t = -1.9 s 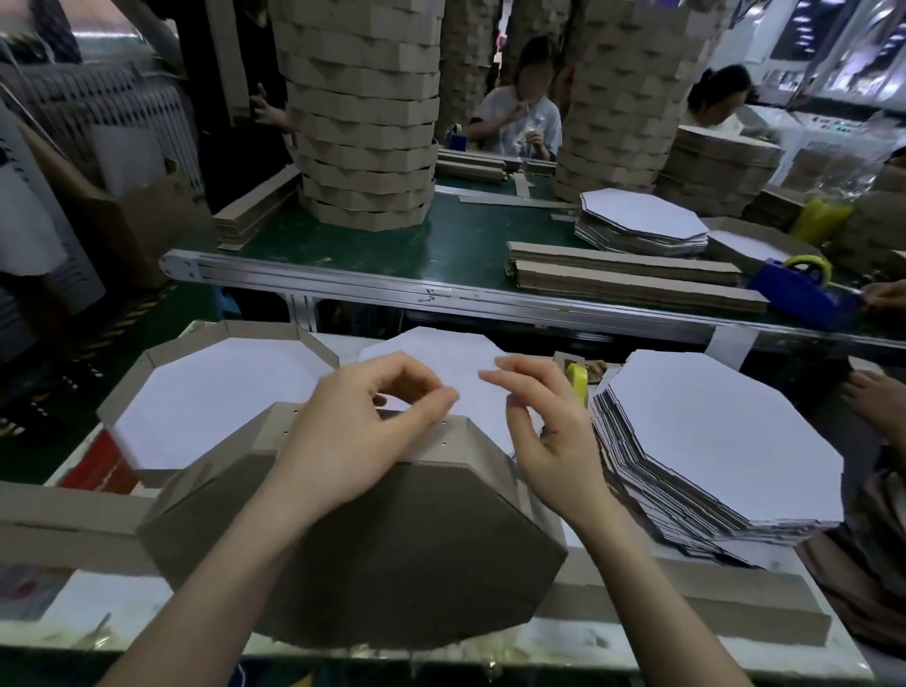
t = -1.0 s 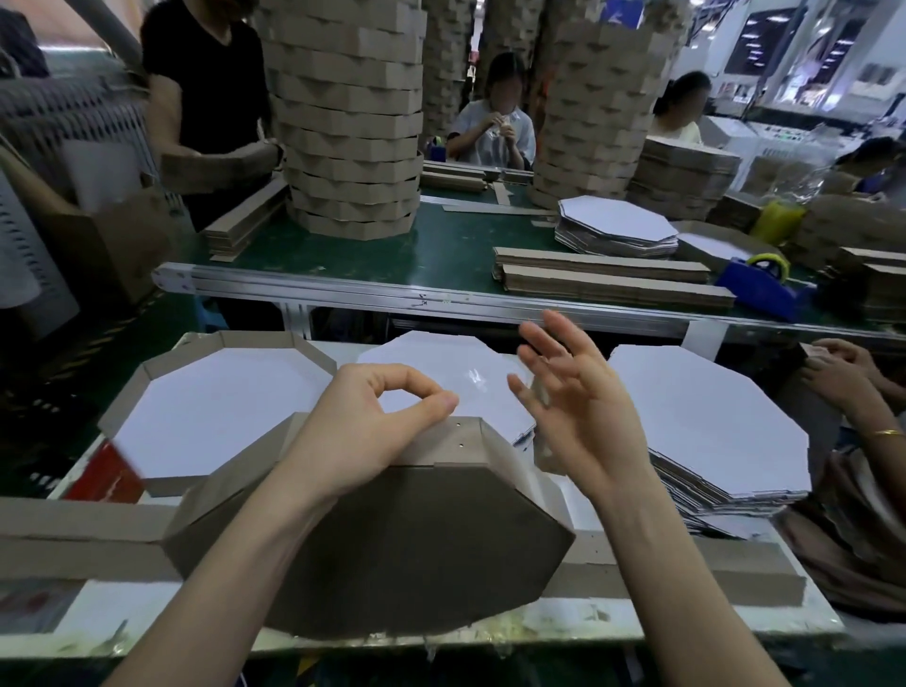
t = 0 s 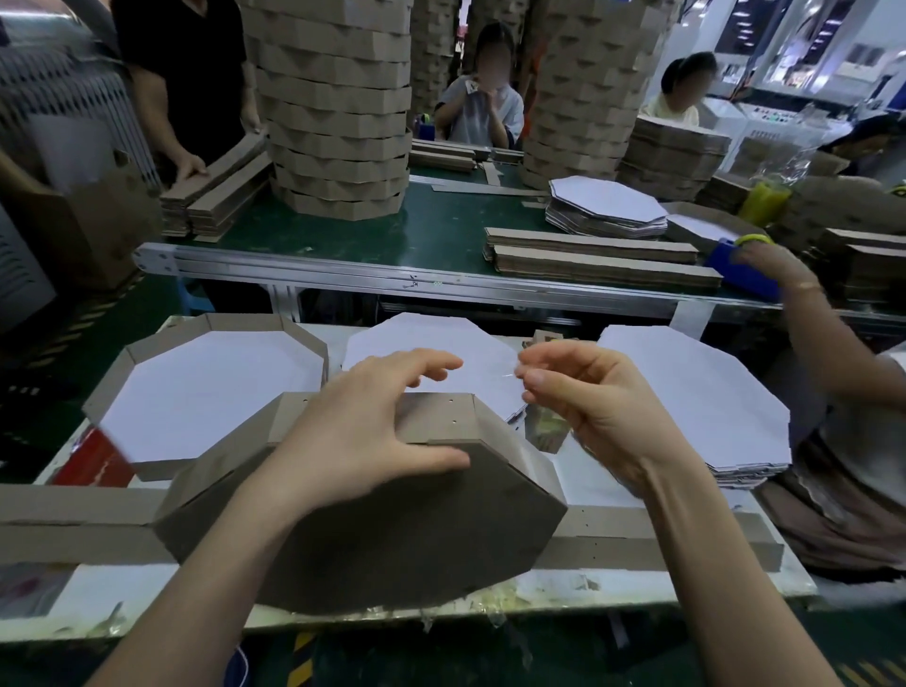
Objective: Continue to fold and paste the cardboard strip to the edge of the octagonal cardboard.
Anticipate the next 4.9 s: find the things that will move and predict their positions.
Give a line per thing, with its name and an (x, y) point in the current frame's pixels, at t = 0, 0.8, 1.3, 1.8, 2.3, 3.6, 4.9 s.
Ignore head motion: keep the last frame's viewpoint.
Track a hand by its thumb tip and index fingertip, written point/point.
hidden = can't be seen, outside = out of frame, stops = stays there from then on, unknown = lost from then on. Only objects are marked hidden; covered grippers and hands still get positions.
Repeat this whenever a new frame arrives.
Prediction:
octagonal cardboard box: (368, 507) (373, 523) (373, 518) (364, 516) (363, 521) (379, 504) (417, 470)
piece of clear tape: (504, 377) (469, 397) (487, 416) (498, 417) (491, 420) hidden hidden
left hand: (480, 458)/(467, 372) (464, 335)/(469, 426) (461, 380)/(448, 416) (479, 485)/(467, 351) (469, 477)/(480, 403) (492, 457)/(494, 400) (504, 412)/(503, 379)
right hand: (531, 380)/(521, 363) (490, 395)/(480, 367) (504, 410)/(480, 397) (492, 400)/(501, 387) (492, 417)/(492, 417) (539, 398)/(529, 390) (572, 423)/(567, 424)

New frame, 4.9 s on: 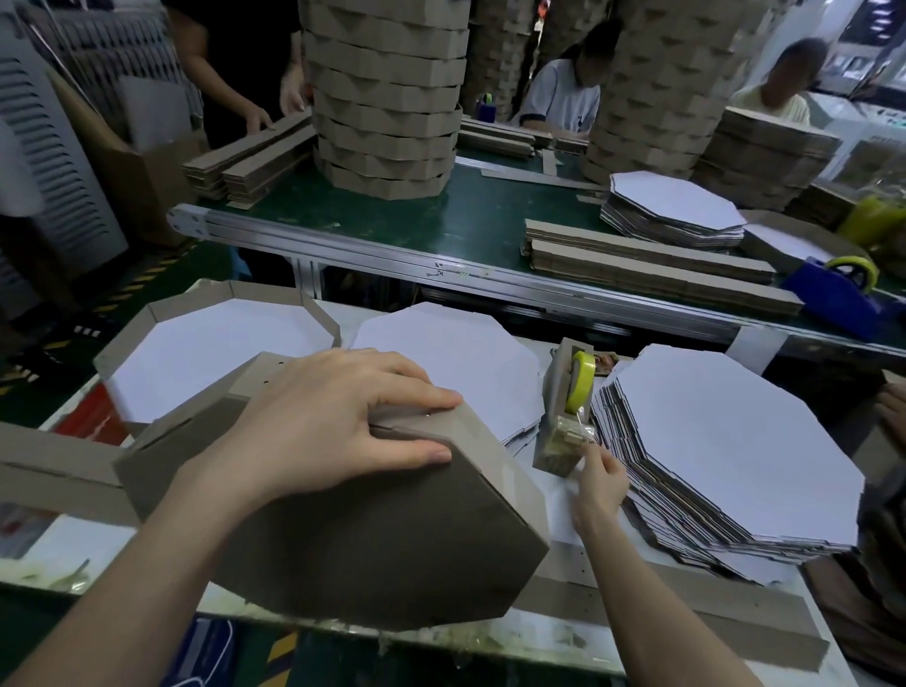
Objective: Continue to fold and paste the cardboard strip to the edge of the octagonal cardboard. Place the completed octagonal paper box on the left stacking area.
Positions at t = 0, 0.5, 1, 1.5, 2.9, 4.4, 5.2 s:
octagonal cardboard box: (337, 503) (341, 499) (322, 510) (263, 555) (262, 559) (151, 323) (190, 305)
piece of clear tape: (580, 441) (579, 444) (566, 422) (447, 419) (442, 470) hidden hidden
left hand: (456, 449)/(475, 401) (456, 444)/(474, 396) (437, 443)/(467, 393) (405, 488)/(412, 416) (394, 493)/(437, 451) outside (90, 339)/(69, 326)
right hand: (584, 449)/(579, 449) (574, 460)/(577, 462) (557, 433)/(557, 432) (449, 411)/(460, 431) (456, 465)/(477, 464) (188, 404)/(162, 368) (323, 340)/(323, 321)

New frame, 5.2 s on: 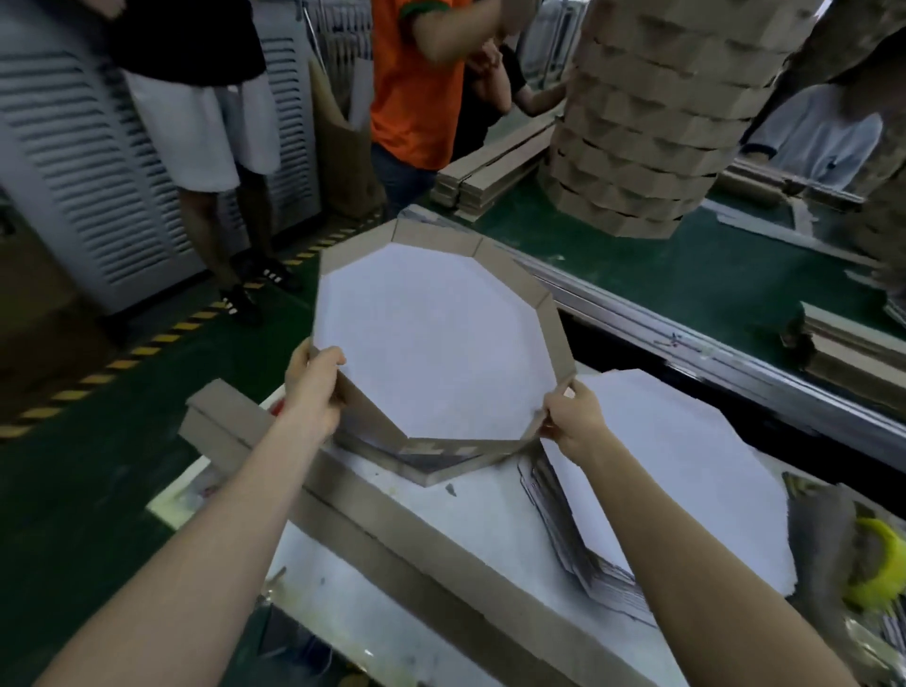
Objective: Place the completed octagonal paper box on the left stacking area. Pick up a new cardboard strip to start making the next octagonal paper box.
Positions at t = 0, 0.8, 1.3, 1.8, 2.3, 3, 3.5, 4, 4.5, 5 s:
octagonal cardboard box: (436, 344) (431, 372) (423, 376) stops
octagonal cardboard sheet: (668, 484) (668, 484) (649, 480) (662, 424) outside outside outside outside outside outside
long creased cardboard strip: (439, 564) (439, 564) (439, 564) (439, 564) (439, 564) outside (566, 629) (792, 623) outside outside
left hand: (343, 358)/(324, 334) (319, 388)/(316, 366) (468, 420)/(500, 416) (593, 487)/(580, 354) outside outside/(324, 612) (392, 677)/(370, 599) outside/(565, 633) outside/(808, 484) outside/(749, 485)
right hand: (545, 409)/(545, 383) (520, 420)/(522, 387) (549, 517)/(586, 475) (722, 506)/(724, 474) outside (581, 615)/(576, 598) (579, 662)/(583, 651) (729, 538)/(758, 608) outside outside

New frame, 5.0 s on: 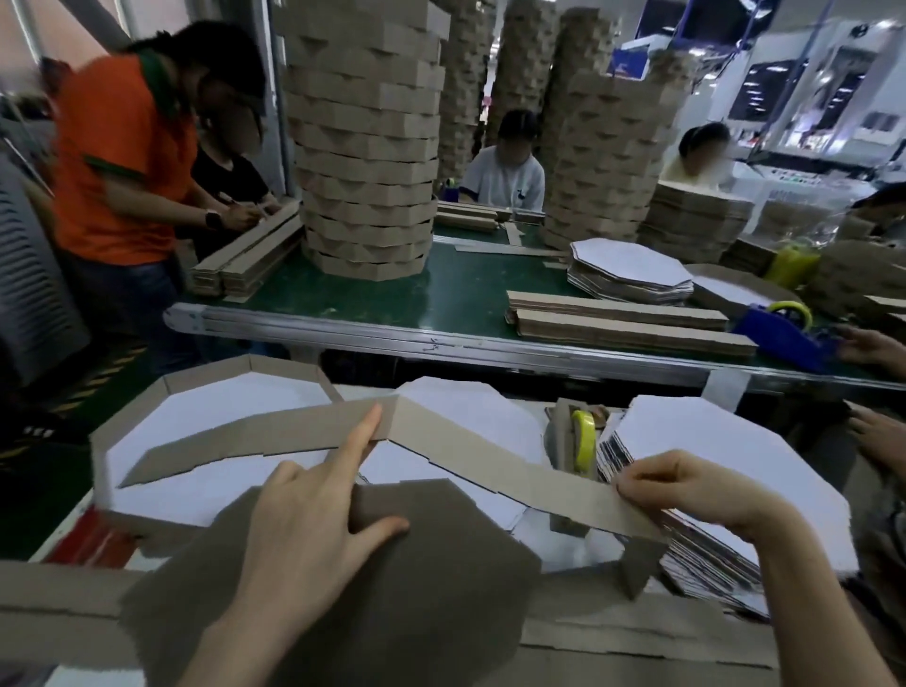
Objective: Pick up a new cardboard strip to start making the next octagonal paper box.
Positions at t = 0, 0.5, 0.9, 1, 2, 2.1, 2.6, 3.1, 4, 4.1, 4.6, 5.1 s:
octagonal cardboard sheet: (340, 602) (392, 617) (370, 610) (353, 602) (331, 610) (321, 617) (318, 622) (300, 628) (420, 587) (434, 577) (461, 566) (456, 570)
long creased cardboard strip: (580, 499) (486, 462) (494, 462) (508, 492) (517, 551) (517, 554) (510, 565) (504, 581) (601, 546) (611, 540) (626, 542) (634, 547)
left hand: (416, 536)/(376, 397) (481, 578)/(483, 476) (474, 566)/(487, 467) (439, 548)/(444, 460) (338, 572)/(322, 540) (343, 577)/(331, 529) (324, 586)/(293, 470) (341, 568)/(308, 450) (472, 524)/(491, 504) (485, 516)/(502, 499) (514, 508)/(529, 492) (513, 514)/(530, 498)
right hand: (616, 489)/(609, 509) (320, 380)/(369, 412) (326, 354)/(324, 363) (375, 312)/(370, 324) (415, 470)/(417, 483) (415, 484)/(416, 495) (399, 485)/(402, 496) (390, 489)/(393, 502) (587, 498)/(594, 506) (582, 500)/(589, 507) (603, 464)/(602, 467) (588, 498)/(591, 503)

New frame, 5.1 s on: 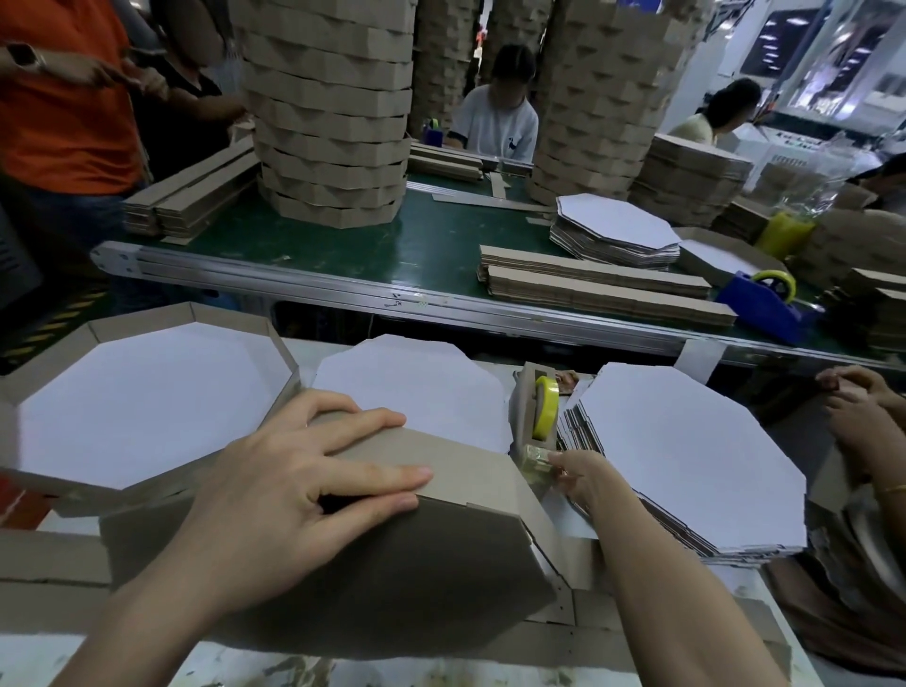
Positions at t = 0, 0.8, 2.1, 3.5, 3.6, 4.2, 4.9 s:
octagonal cardboard sheet: (337, 574) (325, 564) (126, 678) outside outside (138, 686) (159, 648)
long creased cardboard strip: (555, 545) (546, 503) outside outside outside (551, 593) (621, 548)
piece of clear tape: (542, 460) (534, 457) (260, 513) (238, 579) (236, 578) hidden hidden
left hand: (416, 506)/(442, 485) (405, 490)/(428, 472) (181, 574)/(242, 531) (168, 595)/(250, 543) (163, 604)/(248, 549) (252, 602)/(264, 533) (258, 560)/(275, 506)
right hand: (544, 465)/(547, 470) (536, 465)/(543, 468) (283, 513)/(273, 531) (235, 604)/(253, 530) (232, 600)/(253, 524) (658, 628)/(603, 601) (753, 505)/(814, 491)

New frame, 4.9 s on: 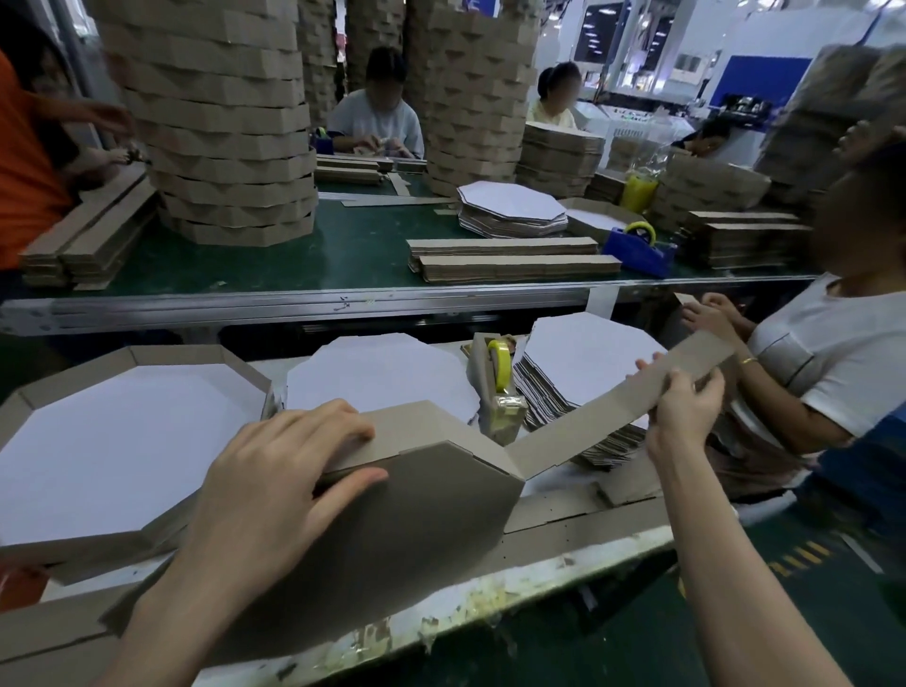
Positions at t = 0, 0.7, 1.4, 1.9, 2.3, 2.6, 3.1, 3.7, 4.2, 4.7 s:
octagonal cardboard sheet: (326, 552) (313, 563) (276, 556) (321, 556) (315, 568) (329, 564) (368, 522) (396, 488) (384, 494) (382, 486)
long creased cardboard strip: (602, 415) (562, 487) (522, 506) (503, 471) (495, 484) (513, 487) (510, 445) (514, 413) (503, 412) (501, 406)
left hand: (383, 469)/(365, 446) (347, 476)/(334, 425) (374, 490)/(336, 357) (311, 522)/(286, 413) (340, 509)/(336, 426) (359, 496)/(373, 447) (370, 461)/(393, 431) (403, 427)/(419, 403) (394, 427)/(410, 403) (394, 419)/(408, 397)
right hand: (670, 377)/(702, 358) (596, 434)/(627, 414) (381, 431)/(370, 399) (385, 412)/(398, 432) (365, 433)/(379, 447) (394, 429)/(398, 449) (516, 399)/(520, 400) (506, 395)/(509, 400) (502, 405)/(506, 410) (503, 413)/(504, 415)

